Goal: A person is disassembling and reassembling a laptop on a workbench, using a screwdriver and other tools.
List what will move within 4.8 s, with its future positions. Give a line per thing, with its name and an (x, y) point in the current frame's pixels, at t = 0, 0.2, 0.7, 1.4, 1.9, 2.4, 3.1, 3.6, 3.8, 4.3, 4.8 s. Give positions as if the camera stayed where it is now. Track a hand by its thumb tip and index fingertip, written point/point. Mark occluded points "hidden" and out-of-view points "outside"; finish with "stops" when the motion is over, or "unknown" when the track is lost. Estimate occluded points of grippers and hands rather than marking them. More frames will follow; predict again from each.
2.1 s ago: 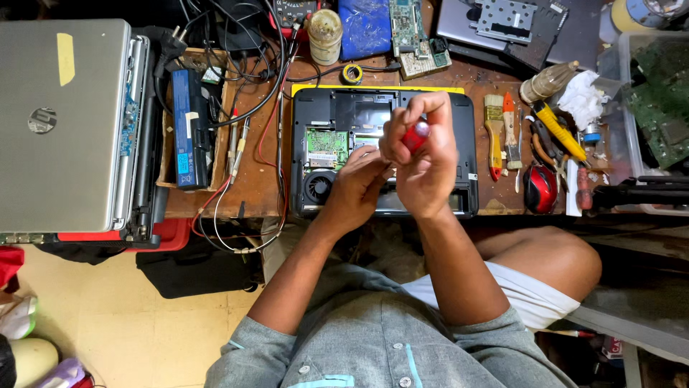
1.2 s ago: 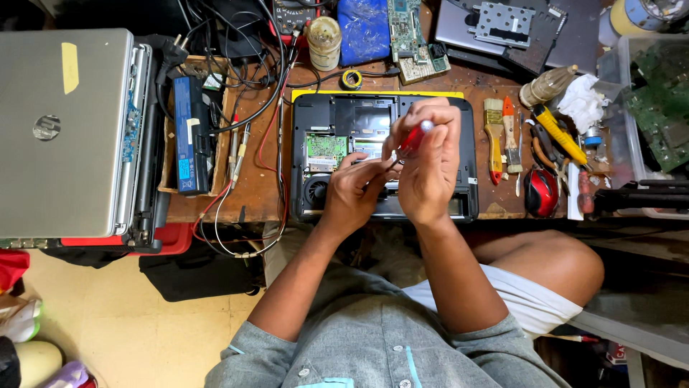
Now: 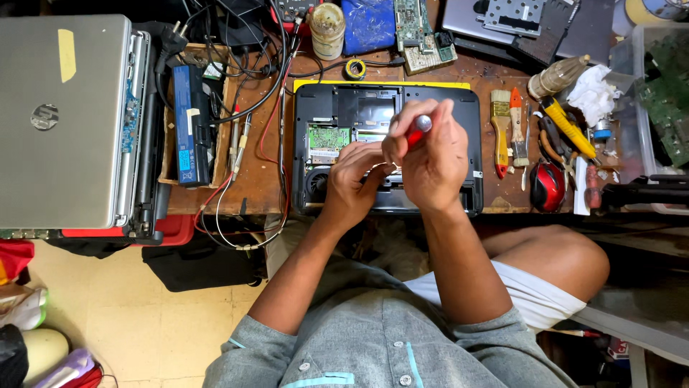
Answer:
red-handled screwdriver: (408, 142) (407, 142) (408, 140) (419, 130) (405, 121) (392, 104) (414, 113) (410, 122) (399, 114) (402, 126) (405, 127)
left hand: (394, 163)/(397, 163) (394, 160)/(390, 162) (396, 165)/(389, 167) (369, 148)/(392, 148) (386, 147)/(395, 137) (390, 139)/(390, 135) (391, 143)/(392, 144) (393, 148)/(390, 150) (392, 143)/(387, 145) (392, 145)/(395, 154) (390, 146)/(397, 154)
right hand: (452, 112)/(397, 131) (453, 131)/(410, 107) (453, 109)/(396, 131) (462, 85)/(427, 126) (437, 97)/(403, 100) (403, 90)/(407, 74) (455, 83)/(394, 95) (440, 82)/(399, 119) (431, 90)/(397, 92) (434, 80)/(391, 106) (465, 89)/(409, 86)

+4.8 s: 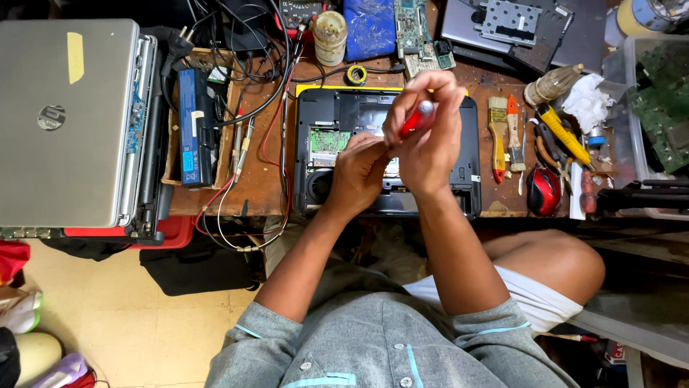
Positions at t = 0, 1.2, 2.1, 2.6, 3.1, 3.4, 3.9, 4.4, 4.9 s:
red-handled screwdriver: (407, 129) (399, 120) (402, 126) (402, 126) (435, 133) (420, 136) (390, 145) (364, 135) (352, 133)
left hand: (391, 149)/(398, 157) (392, 150)/(399, 151) (392, 149)/(397, 152) (390, 150)/(393, 154) (330, 148)/(342, 132) (310, 148)/(325, 131) (313, 149)/(327, 134) (356, 163)/(365, 162) (360, 159)/(362, 157)
right hand: (465, 93)/(411, 90) (420, 98)/(400, 99) (443, 107)/(414, 89) (428, 100)/(401, 110) (498, 107)/(449, 128) (481, 107)/(433, 134) (429, 111)/(392, 144) (392, 104)/(355, 135) (370, 110)/(348, 109)

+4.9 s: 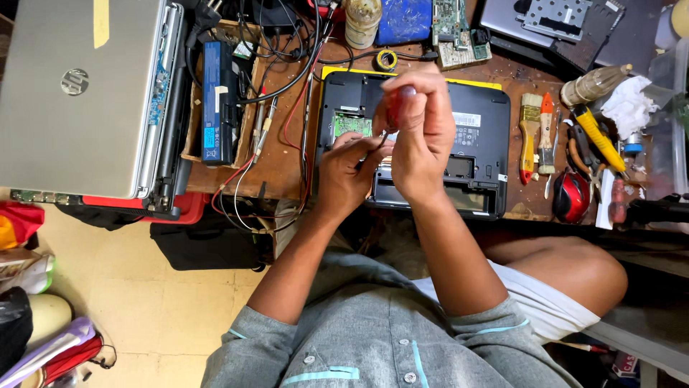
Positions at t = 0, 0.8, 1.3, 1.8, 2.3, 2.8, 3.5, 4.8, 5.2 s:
left hand: (386, 149)/(389, 147) (386, 149)/(385, 149) (383, 145)/(383, 148) (385, 147)/(386, 147) (387, 150)/(387, 150) (384, 147)/(386, 150) (389, 146)/(382, 144) (340, 132)/(362, 119) (341, 133)/(360, 120)
right hand: (415, 96)/(389, 94) (419, 107)/(390, 96) (438, 104)/(378, 100) (441, 91)/(380, 101) (445, 85)/(386, 99) (449, 86)/(375, 89) (423, 102)/(382, 99) (376, 135)/(370, 139) (375, 139)/(373, 144)

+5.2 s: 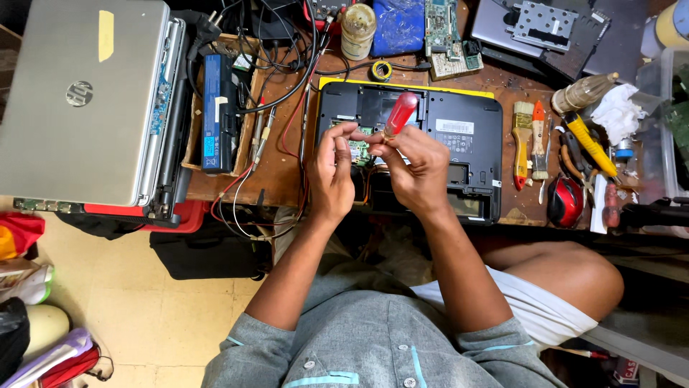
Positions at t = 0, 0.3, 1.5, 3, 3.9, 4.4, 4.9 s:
red-handled screwdriver: (392, 126) (390, 129) (394, 121) (399, 134) (398, 132) (401, 130) (421, 88)
right hand: (371, 144)/(369, 149) (365, 151)/(366, 144) (378, 144)/(363, 138) (372, 146)/(368, 141) (372, 147)/(366, 141) (379, 145)/(366, 143) (418, 114)/(399, 119)

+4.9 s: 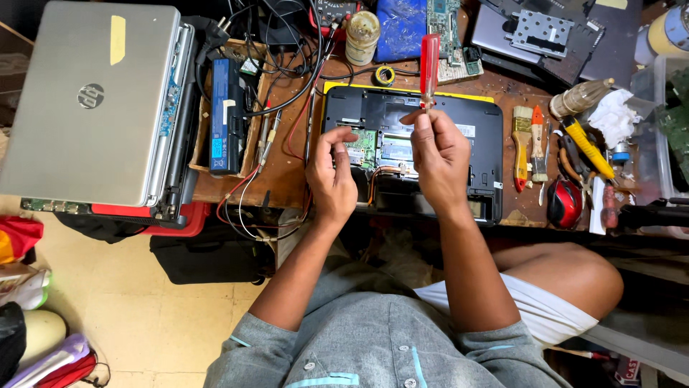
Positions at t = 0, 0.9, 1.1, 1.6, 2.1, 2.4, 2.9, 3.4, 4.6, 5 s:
red-handled screwdriver: (427, 92) (419, 127) (419, 126) (407, 124) (404, 132) (421, 91) (364, 130) (417, 125) (423, 142) (429, 142)
left hand: (335, 144)/(350, 130) (352, 146)/(366, 135) (351, 146)/(367, 135) (353, 145)/(366, 136) (351, 145)/(365, 135) (342, 144)/(358, 133) (345, 143)/(359, 134) (355, 144)/(368, 134) (399, 168)/(395, 167) (395, 172)/(395, 162)
right hand: (424, 117)/(405, 122) (398, 139)/(389, 139) (399, 139)/(389, 139) (380, 148)/(374, 133) (380, 152)/(374, 147) (407, 123)/(390, 121) (371, 160)/(374, 161) (405, 155)/(405, 159) (433, 173)/(435, 171) (435, 176)/(433, 171)

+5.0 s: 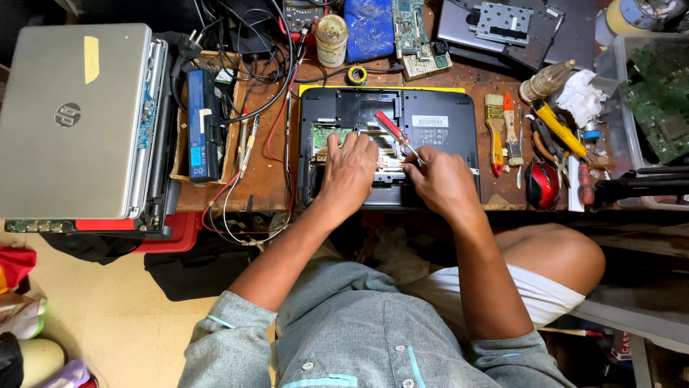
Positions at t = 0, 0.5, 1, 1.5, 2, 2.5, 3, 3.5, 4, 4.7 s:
red-handled screwdriver: (402, 138) (379, 133) (374, 130) (371, 126) (372, 123) (373, 121) (372, 123) (383, 94) (300, 137) (292, 134)
left hand: (372, 170)/(371, 160) (321, 141)/(327, 135) (312, 167)/(312, 163) (346, 181)/(332, 165) (343, 182)/(331, 164) (345, 183)/(331, 166) (347, 181)/(323, 160) (304, 173)/(301, 152) (293, 171)/(295, 152) (291, 170)/(296, 153)
right hand: (410, 171)/(408, 166) (389, 163)/(386, 152) (380, 159)/(383, 160) (378, 157)/(384, 162) (380, 157)/(384, 158) (382, 156)/(383, 155) (381, 156)/(383, 157) (378, 124)/(376, 129) (313, 163)/(316, 159) (315, 159)/(315, 158)

